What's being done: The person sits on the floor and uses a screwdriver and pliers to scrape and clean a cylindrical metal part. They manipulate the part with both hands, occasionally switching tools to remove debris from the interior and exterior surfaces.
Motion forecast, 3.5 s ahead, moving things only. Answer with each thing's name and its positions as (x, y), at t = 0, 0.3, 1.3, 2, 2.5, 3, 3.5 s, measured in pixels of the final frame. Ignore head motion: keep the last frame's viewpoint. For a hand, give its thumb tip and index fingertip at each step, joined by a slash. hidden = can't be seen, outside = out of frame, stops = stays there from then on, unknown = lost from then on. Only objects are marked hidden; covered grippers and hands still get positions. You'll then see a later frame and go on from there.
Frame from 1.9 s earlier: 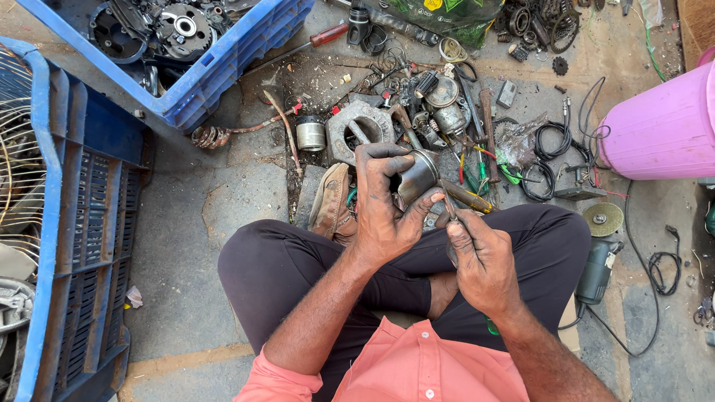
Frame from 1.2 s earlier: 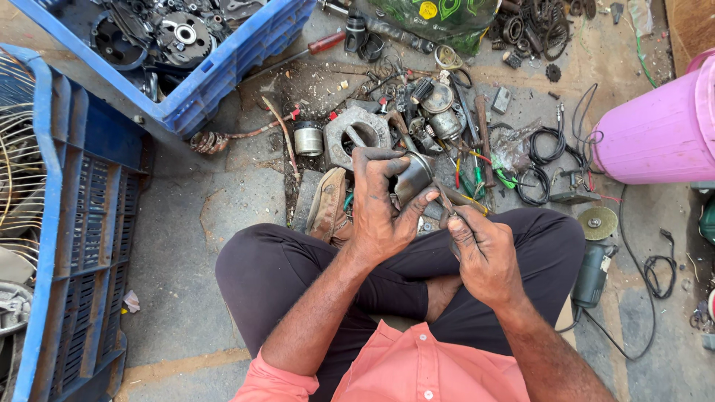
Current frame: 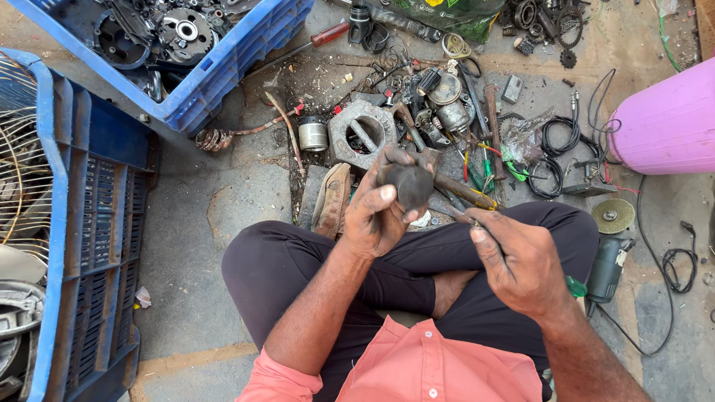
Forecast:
cylindrical metal piston: (407, 185) (416, 165) (413, 171) (409, 169) (403, 173) stops
green-handled screwdriver: (503, 243) (494, 237) (489, 239) (496, 250) (501, 258) (498, 260) (487, 253)
left hand: (387, 194)/(405, 164) (407, 182)/(407, 149) (428, 195)/(423, 150) (431, 200)/(413, 147) (428, 202)/(405, 149) (426, 202)/(402, 149) (424, 197)/(402, 152)
right hand: (474, 229)/(471, 210) (469, 221)/(465, 205) (453, 222)/(451, 203) (454, 225)/(456, 203) (454, 229)/(458, 207) (452, 225)/(454, 203) (448, 222)/(449, 202)

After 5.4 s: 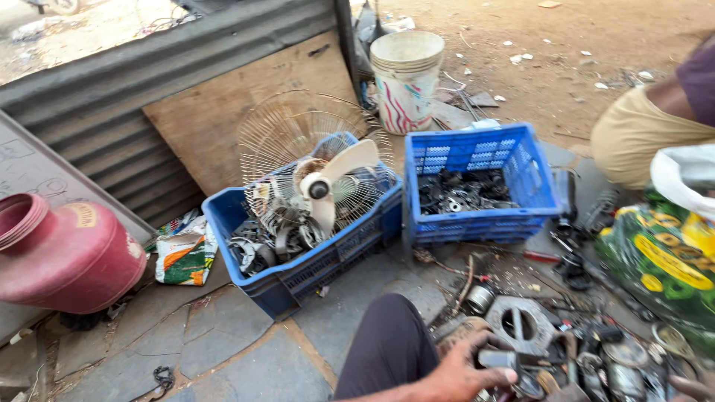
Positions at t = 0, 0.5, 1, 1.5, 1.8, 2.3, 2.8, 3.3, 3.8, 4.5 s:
cylindrical metal piston: (498, 365) (514, 375) (518, 378) (518, 377) (513, 376) (513, 377) (506, 359) (505, 350) (502, 349) (528, 374)
left hand: (507, 377)/(505, 356) (525, 390)/(520, 361) (534, 397)/(526, 363) (532, 389)/(523, 355) (528, 391)/(518, 354) (530, 398)/(520, 355) (524, 383)/(512, 343) (522, 382)/(508, 334) (509, 364)/(500, 331) (529, 388)/(525, 352)
right hand: (666, 381)/(651, 363) outside/(641, 385) outside outside/(659, 397) outside/(664, 395) (644, 400)/(621, 382) outside/(584, 392) outside/(579, 384) outside/(551, 388) outside/(540, 395)

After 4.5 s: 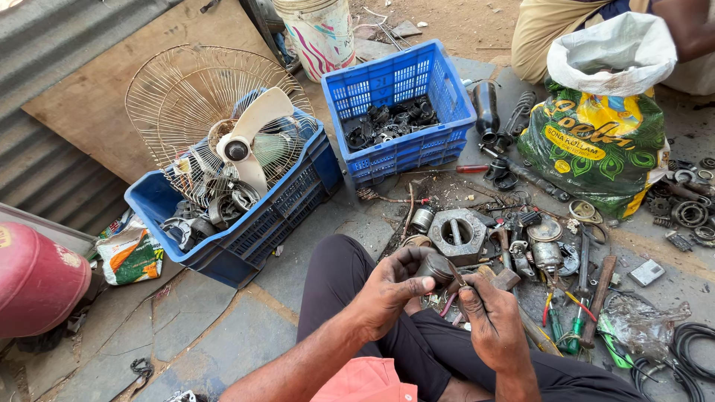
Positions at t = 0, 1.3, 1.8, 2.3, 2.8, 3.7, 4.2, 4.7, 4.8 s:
cylindrical metal piston: (436, 270) (416, 255) (415, 254) (410, 252) (410, 254) stops
green-handled screwdriver: (483, 306) (477, 314) (479, 318) (503, 328) (513, 335) (509, 346) stops
left hand: (432, 281)/(435, 254) (425, 275)/(423, 242) (426, 277)/(420, 239) (434, 278)/(410, 236) stops
right hand: (462, 288)/(454, 287) (450, 289)/(448, 290) (442, 289)/(439, 287) (444, 288)/(452, 281) (445, 291)/(456, 282) (446, 290)/(456, 281) stops

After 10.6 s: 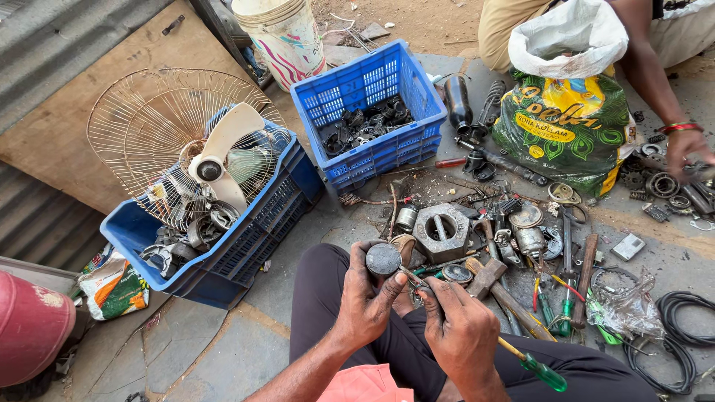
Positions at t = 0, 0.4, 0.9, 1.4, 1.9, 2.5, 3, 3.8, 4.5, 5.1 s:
cylindrical metal piston: (383, 260) (383, 260) (385, 262) (388, 262) (386, 260) (383, 261) (388, 262) (382, 263) (388, 271) (403, 274)
green-handled screwdriver: (481, 327) (481, 329) (477, 330) (475, 329) (473, 328) (469, 328) (461, 322) (475, 329) (475, 328) (462, 317)
left hand: (405, 273)/(386, 247) (404, 273)/(385, 248) (407, 279)/(386, 247) (407, 283)/(385, 245) (406, 282)/(387, 245) (405, 289)/(386, 246) (403, 284)/(395, 248) (403, 292)/(381, 246) (416, 289)/(389, 253) (428, 298)/(405, 259)

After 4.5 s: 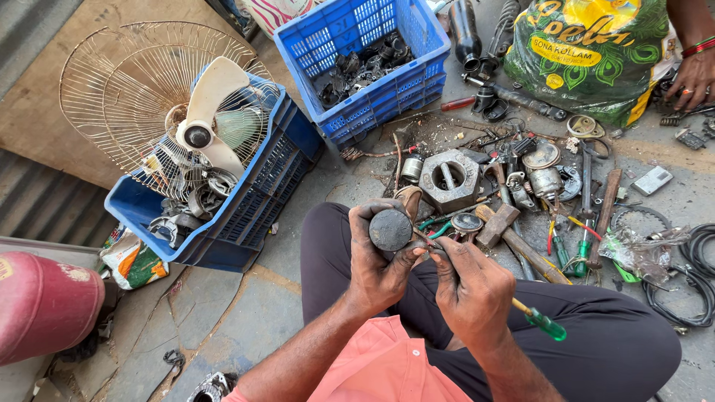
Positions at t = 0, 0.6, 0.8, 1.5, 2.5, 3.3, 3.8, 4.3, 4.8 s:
cylindrical metal piston: (390, 230) (408, 231) (408, 236) (421, 228) (421, 249) (424, 240) (424, 241) (421, 236) (424, 233)
green-handled screwdriver: (488, 284) (474, 272) (481, 269) (459, 280) (515, 276) (478, 261) (479, 259) (480, 257) (488, 248)
left hand: (422, 247)/(390, 210) (435, 255)/(409, 215) (433, 256)/(410, 218) (439, 243)/(418, 210) (433, 275)/(425, 227) (440, 263)/(430, 226) (432, 252)/(439, 232) (443, 254)/(426, 230) (442, 256)/(444, 228)
right hand: (435, 250)/(441, 237) (439, 244)/(437, 236) (434, 243)/(436, 234) (448, 229)/(439, 245) (452, 251)/(455, 242) (444, 251)/(448, 252) (440, 247)/(438, 227) (442, 235)/(439, 227) (449, 232)/(450, 229)

